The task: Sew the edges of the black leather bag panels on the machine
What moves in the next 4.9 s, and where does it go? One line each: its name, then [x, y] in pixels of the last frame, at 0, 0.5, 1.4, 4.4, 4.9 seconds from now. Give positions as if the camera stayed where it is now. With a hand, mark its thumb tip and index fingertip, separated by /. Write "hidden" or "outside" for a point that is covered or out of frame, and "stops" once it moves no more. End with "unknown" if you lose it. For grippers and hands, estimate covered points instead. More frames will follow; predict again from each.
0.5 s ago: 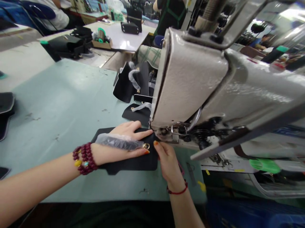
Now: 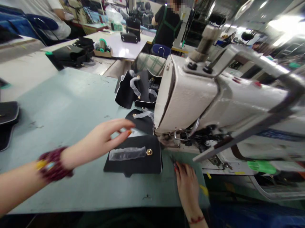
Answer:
black leather bag panel with wrapped handle: [142, 119] [124, 107] [147, 87] hidden hidden
black leather bag panel with wrapped handle: [133, 156] [133, 156] [133, 156] [125, 147] [123, 144]
pink thread snips: [175, 164] [160, 172] [179, 172] [183, 177] [183, 177]
right hand: [178, 168]/[177, 164] [160, 182]/[155, 180] [178, 175]/[174, 172] [155, 153]/[151, 164] [156, 150]/[151, 163]

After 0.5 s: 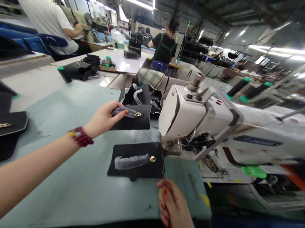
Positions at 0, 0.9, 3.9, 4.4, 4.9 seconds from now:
black leather bag panel with wrapped handle: [131, 118] [153, 102] hidden hidden hidden
black leather bag panel with wrapped handle: [136, 161] [136, 161] [131, 155] [129, 151] [131, 152]
pink thread snips: [163, 177] [180, 181] [184, 183] stops
left hand: [127, 113]/[125, 113] [145, 136]/[149, 138] [155, 153]/[153, 149] unknown
right hand: [164, 187]/[158, 187] [179, 183]/[175, 181] [158, 160]/[153, 172] [159, 157]/[154, 171] [159, 149]/[155, 163]

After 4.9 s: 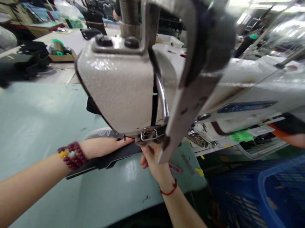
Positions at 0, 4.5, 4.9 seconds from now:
black leather bag panel with wrapped handle: [107, 154] [128, 191] [133, 189]
left hand: [128, 138]/[132, 137] [141, 139]/[143, 135] [141, 140]/[144, 139]
right hand: [141, 141]/[141, 156] [137, 148]/[142, 157] [138, 149]/[140, 157]

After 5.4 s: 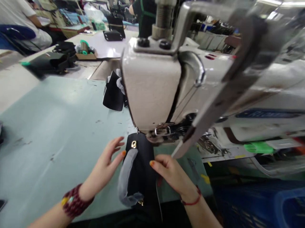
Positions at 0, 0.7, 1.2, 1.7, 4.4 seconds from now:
black leather bag panel with wrapped handle: [141, 174] [141, 187] [143, 183] [144, 175] hidden
left hand: [126, 150]/[126, 139] [143, 157]/[145, 149] [149, 153]/[151, 151] [150, 139]/[153, 143] unknown
right hand: [151, 161]/[160, 172] [150, 170]/[157, 184] [153, 166]/[160, 181] [151, 153]/[158, 166] unknown

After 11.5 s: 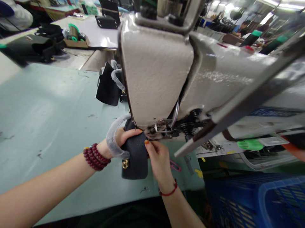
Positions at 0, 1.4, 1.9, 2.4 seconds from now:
black leather bag panel with wrapped handle: [135, 152] [135, 155] [139, 161] [139, 154]
left hand: [143, 133]/[145, 129] [140, 138]/[141, 138] unknown

